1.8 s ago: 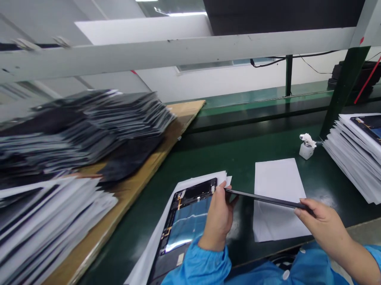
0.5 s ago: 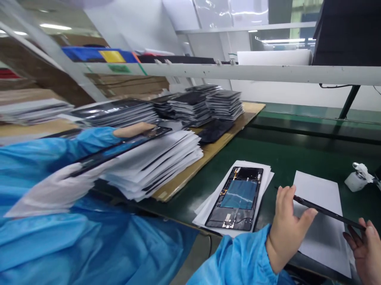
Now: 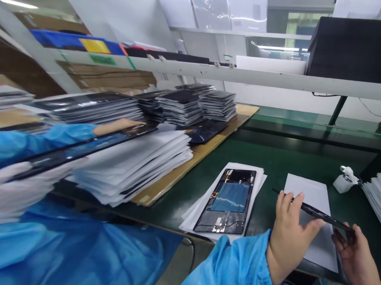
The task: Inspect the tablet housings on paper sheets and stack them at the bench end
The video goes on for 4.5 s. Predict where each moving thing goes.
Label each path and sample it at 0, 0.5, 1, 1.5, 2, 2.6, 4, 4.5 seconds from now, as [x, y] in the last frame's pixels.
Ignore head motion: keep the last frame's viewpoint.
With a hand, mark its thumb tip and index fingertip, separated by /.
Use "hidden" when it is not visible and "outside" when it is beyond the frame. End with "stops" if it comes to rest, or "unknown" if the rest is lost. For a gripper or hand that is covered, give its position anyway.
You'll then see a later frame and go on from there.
black tablet housing with blue film: [314, 212] [309, 202] [308, 199] [311, 199] [321, 205] [342, 222] [329, 220] [332, 219]
left hand: [318, 222]/[299, 196] [334, 223]/[317, 199] [339, 221]/[322, 196] [341, 223]/[323, 198] [335, 225]/[319, 196] [320, 216]/[319, 204] [305, 202]/[297, 187] [306, 203]/[300, 187]
right hand: [354, 225]/[351, 227] [340, 219]/[337, 222] [341, 219]/[336, 223] unknown

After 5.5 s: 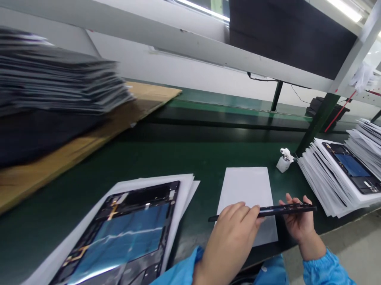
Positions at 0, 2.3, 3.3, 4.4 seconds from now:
black tablet housing with blue film: [265, 211] [285, 216] [286, 213] [282, 213]
left hand: [258, 217]/[259, 210] [267, 220]/[253, 201] [274, 219]/[269, 204] [275, 224]/[263, 199]
right hand: [301, 197]/[296, 201] [325, 199]/[322, 206] [321, 196]/[321, 203] [321, 197]/[318, 205]

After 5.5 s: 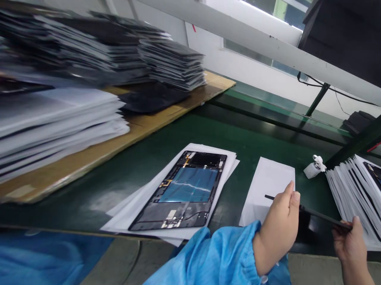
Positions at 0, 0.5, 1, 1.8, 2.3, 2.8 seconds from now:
black tablet housing with blue film: [311, 220] [312, 222] [310, 221] [310, 218] [281, 187] [278, 199]
left hand: [295, 194]/[292, 181] [301, 203]/[296, 186] [290, 191]/[284, 180] [295, 207]/[293, 190] [265, 209]/[277, 203] [263, 208]/[256, 198]
right hand: [353, 218]/[348, 225] [352, 217]/[346, 225] [353, 218]/[348, 225] [354, 215]/[349, 222] [319, 188]/[311, 188] [294, 201]/[293, 202]

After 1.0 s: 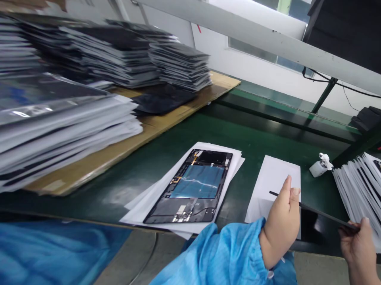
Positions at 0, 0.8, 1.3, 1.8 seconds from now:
black tablet housing with blue film: [316, 220] [316, 217] [286, 185] [283, 196]
left hand: [294, 190]/[288, 178] [299, 206]/[297, 189] [269, 207]/[281, 201] [268, 205]/[261, 195]
right hand: [361, 218]/[356, 225] [363, 215]/[357, 222] [325, 186]/[317, 187] [300, 199]/[298, 200]

